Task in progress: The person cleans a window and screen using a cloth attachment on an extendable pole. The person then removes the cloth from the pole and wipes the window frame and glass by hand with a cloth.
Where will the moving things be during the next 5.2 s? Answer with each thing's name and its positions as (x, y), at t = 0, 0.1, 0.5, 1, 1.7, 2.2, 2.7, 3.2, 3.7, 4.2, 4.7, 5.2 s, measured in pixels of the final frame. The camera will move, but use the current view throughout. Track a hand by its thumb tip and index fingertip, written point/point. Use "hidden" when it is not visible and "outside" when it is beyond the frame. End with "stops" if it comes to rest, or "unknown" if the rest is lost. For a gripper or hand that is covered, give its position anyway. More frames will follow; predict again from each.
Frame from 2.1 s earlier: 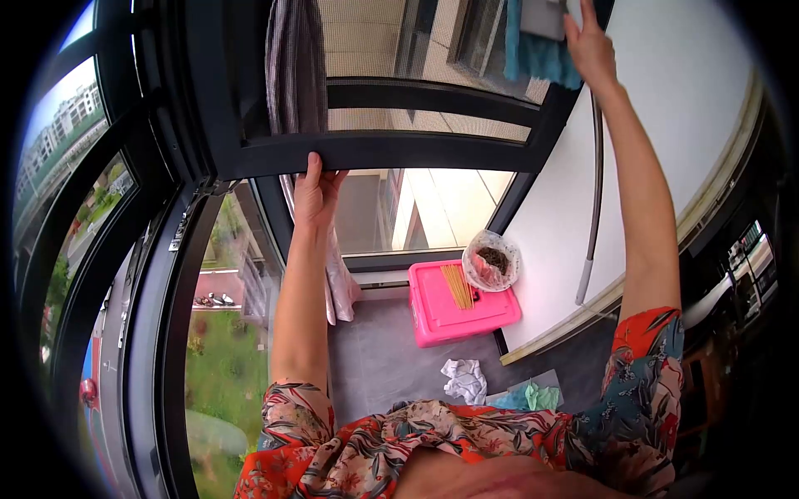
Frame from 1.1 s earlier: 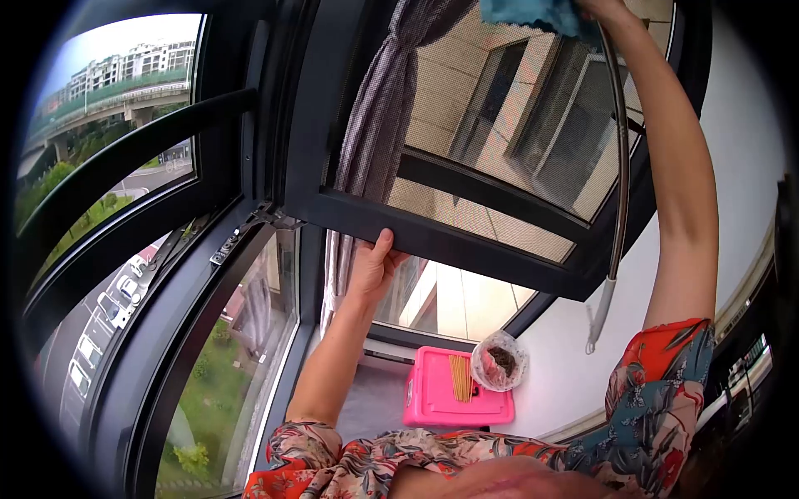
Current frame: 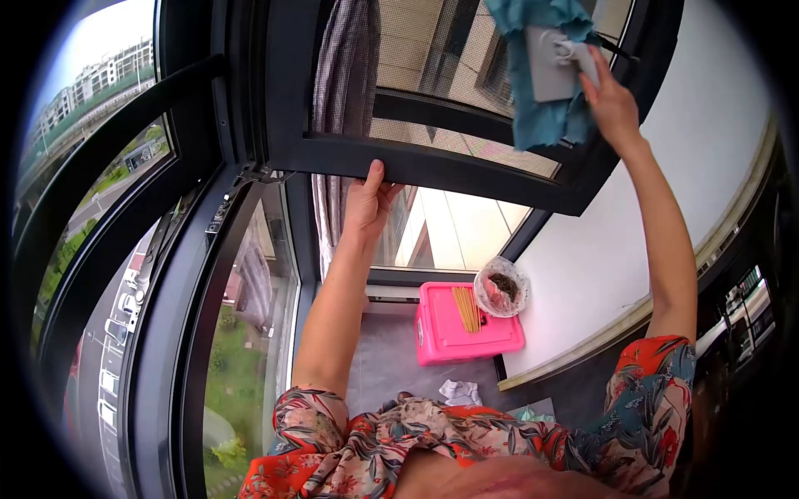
flat mop with metal pole and teal cloth: (553, 69) (611, 50) (518, 130) (540, 118) (437, 118) (629, 259) (603, 284) (580, 294) (551, 326) (447, 322) (410, 268) (393, 247)
dark-framed hinged window screen: (456, 81) (456, 83) (469, 97) (427, 90) (477, 114) (462, 127) (450, 100) (439, 127) (415, 192) (96, 256) (63, 205) (86, 179)
left hand: (376, 161)/(384, 159) (376, 161)/(385, 159) (381, 159)/(387, 156) (388, 160)/(390, 153) (393, 168)/(391, 161) (360, 175)/(364, 167) (422, 175)/(441, 174) (435, 166)/(458, 166) (357, 259)/(397, 251) (154, 409)/(162, 386) (120, 388)/(119, 386) (84, 349)/(84, 344)
right hand: (582, 77)/(590, 47) (631, 50)/(641, 34) (542, 157)/(559, 130) (557, 130)/(574, 109) (469, 110)/(475, 79) (629, 257)/(616, 242) (608, 266)/(588, 252) (593, 289)/(576, 276) (554, 314)/(532, 301) (438, 321)/(410, 315) (396, 262)/(372, 262) (375, 240)/(353, 242)

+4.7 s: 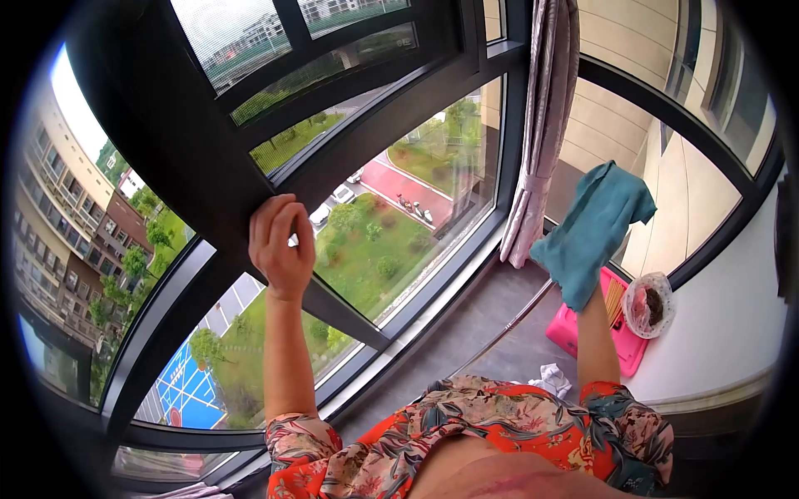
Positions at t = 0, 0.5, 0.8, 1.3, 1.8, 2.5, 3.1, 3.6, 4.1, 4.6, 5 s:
flat mop with metal pole and teal cloth: (594, 231) (587, 206) (568, 206) (577, 223) (585, 225) (526, 241) (475, 164) (450, 221) (479, 67) outside hidden
dark-framed hinged window screen: (306, 62) (304, 63) (316, 47) (314, 22) (334, 70) outside stops
left hand: (296, 209)/(297, 206) (272, 180)/(273, 176) (271, 178)/(268, 171) outside (207, 86)/(212, 58) (476, 258)/(474, 257) (462, 234)/(472, 248) (406, 137)/(431, 135) (156, 205)/(127, 137) unknown
right hand: (584, 219)/(564, 211) (573, 192)/(554, 187) (560, 204)/(542, 202) (562, 221)/(545, 220) (566, 215)/(549, 212) (527, 239)/(508, 235) (505, 195)/(477, 179) (486, 307)/(471, 326) (513, 153)/(507, 185) (475, 193)/(469, 202) outside

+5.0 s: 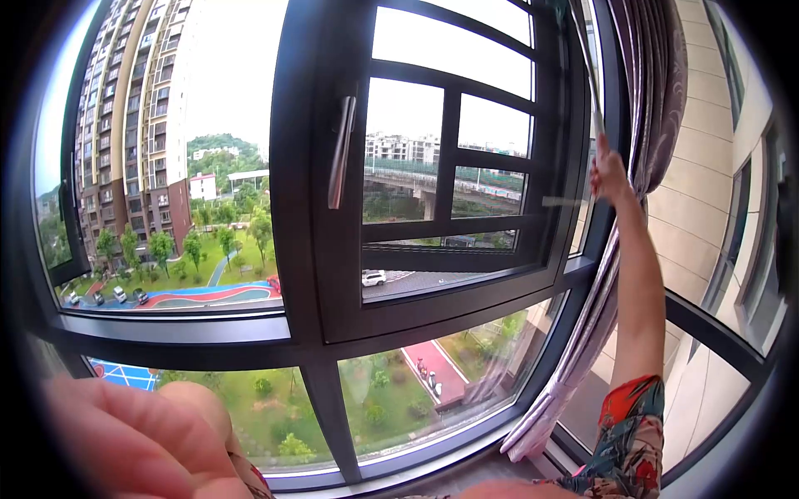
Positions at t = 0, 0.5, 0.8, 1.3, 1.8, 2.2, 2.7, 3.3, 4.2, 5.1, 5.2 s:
flat mop with metal pole and teal cloth: (589, 75) (591, 39) (549, 3) outside (574, 9) (562, 56) (563, 45) (486, 143) (518, 246) (504, 268) (503, 270)
left hand: (185, 462)/(166, 424) (387, 133)/(394, 85) (349, 134)/(363, 87) (346, 138)/(362, 89) (348, 139)/(364, 92) (344, 139)/(366, 90) (351, 137)/(368, 94) (357, 140)/(356, 104) (378, 143)/(377, 119) unknown
right hand: (601, 132)/(595, 164) (591, 79)/(596, 66) (544, 21)/(551, 13) outside (575, 33)/(581, 24) (567, 278)/(576, 259) (560, 76)/(567, 96) (504, 389)/(513, 376) (487, 346)/(491, 351) unknown

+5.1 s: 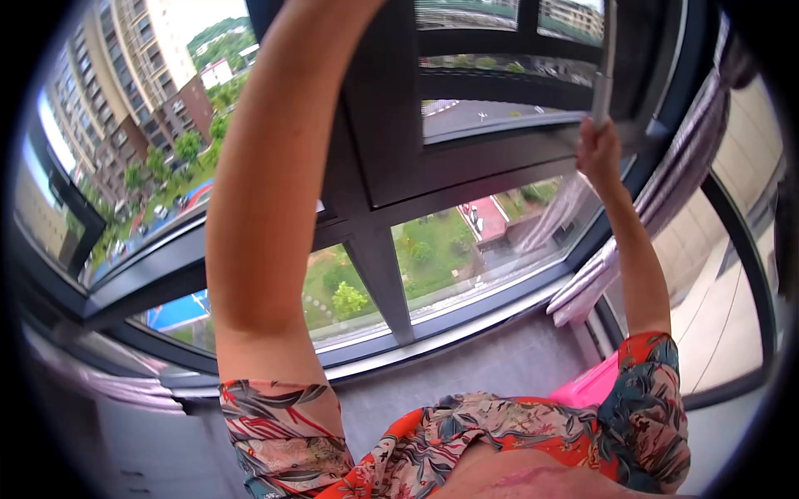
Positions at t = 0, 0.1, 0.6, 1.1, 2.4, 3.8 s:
flat mop with metal pole and teal cloth: (588, 108) (585, 110) outside outside (670, 16) (619, 27)

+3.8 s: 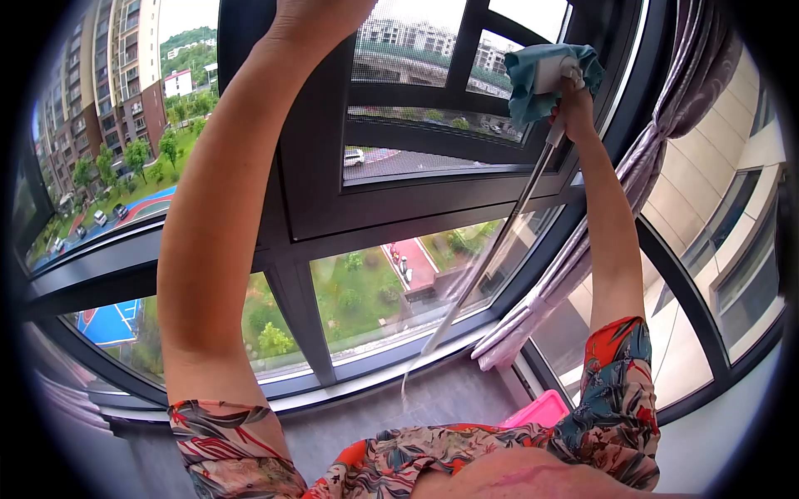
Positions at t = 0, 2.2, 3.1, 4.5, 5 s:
flat mop with metal pole and teal cloth: (549, 85) (459, 128) (543, 142) (515, 163) (444, 147)
dark-framed hinged window screen: (443, 87) (443, 87) (458, 97) (437, 137) (467, 103)
right hand: (561, 76)/(561, 90) (456, 129)/(471, 135) (542, 143)/(547, 151) (516, 160)/(521, 171) (458, 146)/(476, 150)

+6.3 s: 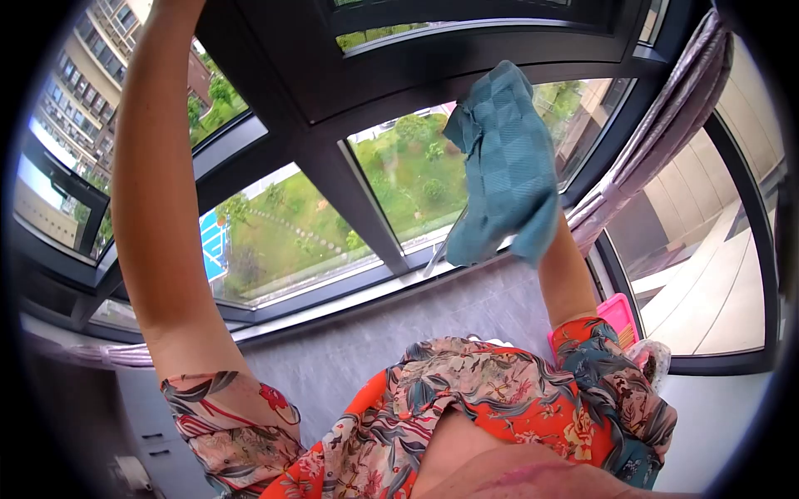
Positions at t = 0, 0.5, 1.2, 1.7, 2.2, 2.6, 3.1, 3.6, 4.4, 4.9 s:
flat mop with metal pole and teal cloth: (478, 100) (387, 234) (292, 292) (144, 354) (92, 330) (114, 293) (124, 293) (136, 382) (45, 330) (51, 362)
dark-framed hinged window screen: outside (442, 18) (442, 18) hidden hidden hidden hidden hidden hidden hidden

